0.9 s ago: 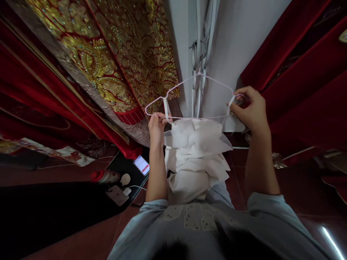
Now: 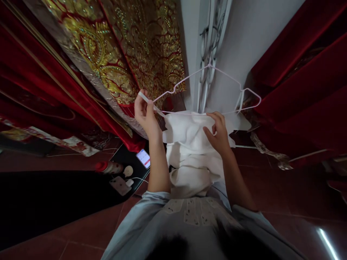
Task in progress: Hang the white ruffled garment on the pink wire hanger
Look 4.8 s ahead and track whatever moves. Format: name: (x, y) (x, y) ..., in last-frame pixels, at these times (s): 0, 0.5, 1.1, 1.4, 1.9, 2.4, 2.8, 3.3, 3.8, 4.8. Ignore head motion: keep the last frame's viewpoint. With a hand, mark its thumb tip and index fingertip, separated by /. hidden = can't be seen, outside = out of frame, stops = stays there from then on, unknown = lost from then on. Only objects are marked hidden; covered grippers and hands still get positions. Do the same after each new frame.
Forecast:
left hand: (155, 99)/(147, 92) (167, 102)/(171, 110) (166, 102)/(171, 108) (167, 103)/(172, 109) (173, 106)/(175, 109) (171, 111)/(162, 98) (173, 97)/(165, 93) (148, 99)/(155, 106) (155, 105)/(160, 109) (158, 105)/(151, 93)
right hand: (205, 128)/(205, 115) (235, 111)/(237, 101) (231, 108)/(234, 112) (266, 101)/(266, 90) (219, 114)/(223, 102) (217, 120)/(223, 109) (215, 122)/(220, 113) (247, 113)/(258, 106) (236, 102)/(245, 95) (209, 126)/(208, 116)

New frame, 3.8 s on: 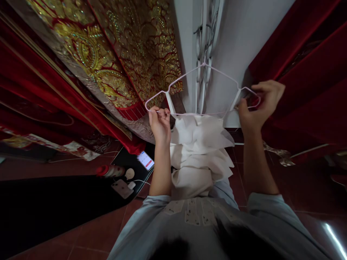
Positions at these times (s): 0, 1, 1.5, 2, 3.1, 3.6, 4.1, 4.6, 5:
left hand: (152, 106)/(157, 111) (155, 106)/(147, 95) (162, 107)/(166, 108) (163, 107)/(166, 110) (175, 103)/(170, 96) (166, 106)/(170, 106) (170, 104)/(172, 109) (175, 109)/(176, 112) (151, 98)/(160, 99)
right hand: (234, 100)/(243, 92) (208, 125)/(207, 116) (221, 115)/(224, 104) unknown

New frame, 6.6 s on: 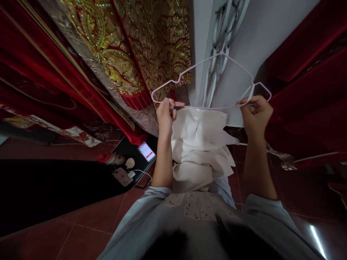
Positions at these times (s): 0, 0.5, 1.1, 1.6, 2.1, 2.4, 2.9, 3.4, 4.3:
left hand: (165, 90)/(172, 107) (165, 89)/(170, 106) (170, 93)/(173, 107) (158, 97)/(154, 94) (165, 84)/(163, 86) (168, 93)/(163, 99) (162, 87)/(159, 96) (170, 99)/(167, 102) (167, 96)/(173, 103)
right hand: (238, 104)/(240, 104) (242, 102)/(245, 91) (267, 106)/(265, 104) (230, 112)/(234, 103) (219, 122)/(230, 108) (239, 118)/(257, 105) (246, 95)/(254, 81) (210, 122)/(211, 109) (225, 116)/(229, 103)

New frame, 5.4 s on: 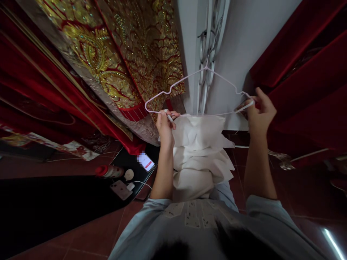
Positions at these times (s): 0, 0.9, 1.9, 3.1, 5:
pink wire hanger: (203, 92) (212, 92) (210, 91) (206, 93) (202, 92)
left hand: (163, 107)/(168, 115) (156, 114)/(155, 112) (161, 101)/(161, 106) (172, 110)/(173, 114) (175, 111)/(177, 115)
right hand: (246, 101)/(252, 94) (222, 116)/(219, 115) (249, 107)/(258, 115) (204, 127)/(204, 115) (232, 113)/(235, 103)

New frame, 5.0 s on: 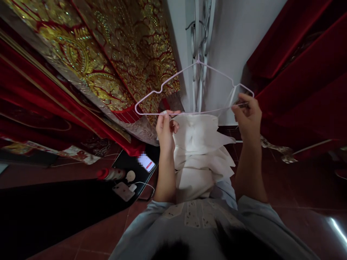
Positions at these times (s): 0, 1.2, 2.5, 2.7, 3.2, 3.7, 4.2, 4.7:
pink wire hanger: (196, 90) (205, 89) (200, 90) (200, 90) (202, 90) (199, 90) (197, 88) (200, 90)
left hand: (169, 111)/(172, 115) (158, 114)/(150, 101) (161, 109)/(168, 114) (162, 109)/(168, 114) (164, 113)/(170, 113) (154, 110)/(160, 114) (148, 110)/(156, 115) (153, 116)/(156, 116)
right hand: (229, 109)/(232, 99) (225, 110)/(218, 105) (235, 92)/(240, 88) (239, 96)/(246, 81) (202, 125)/(202, 115) (203, 124)/(203, 112) (245, 96)/(255, 74) (217, 113)/(218, 105)

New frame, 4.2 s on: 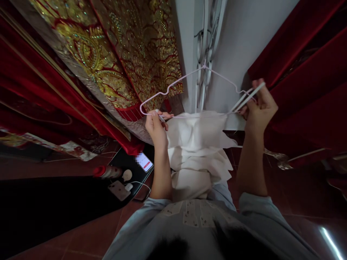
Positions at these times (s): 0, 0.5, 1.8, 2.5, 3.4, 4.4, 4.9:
left hand: (153, 109)/(159, 115) (156, 116)/(159, 116) (158, 97)/(156, 99) (161, 104)/(163, 112) (181, 120)/(182, 122) (178, 112)/(181, 116) (180, 112)/(181, 115)
right hand: (246, 102)/(256, 82) (218, 117)/(219, 109) (215, 122)/(218, 112) unknown

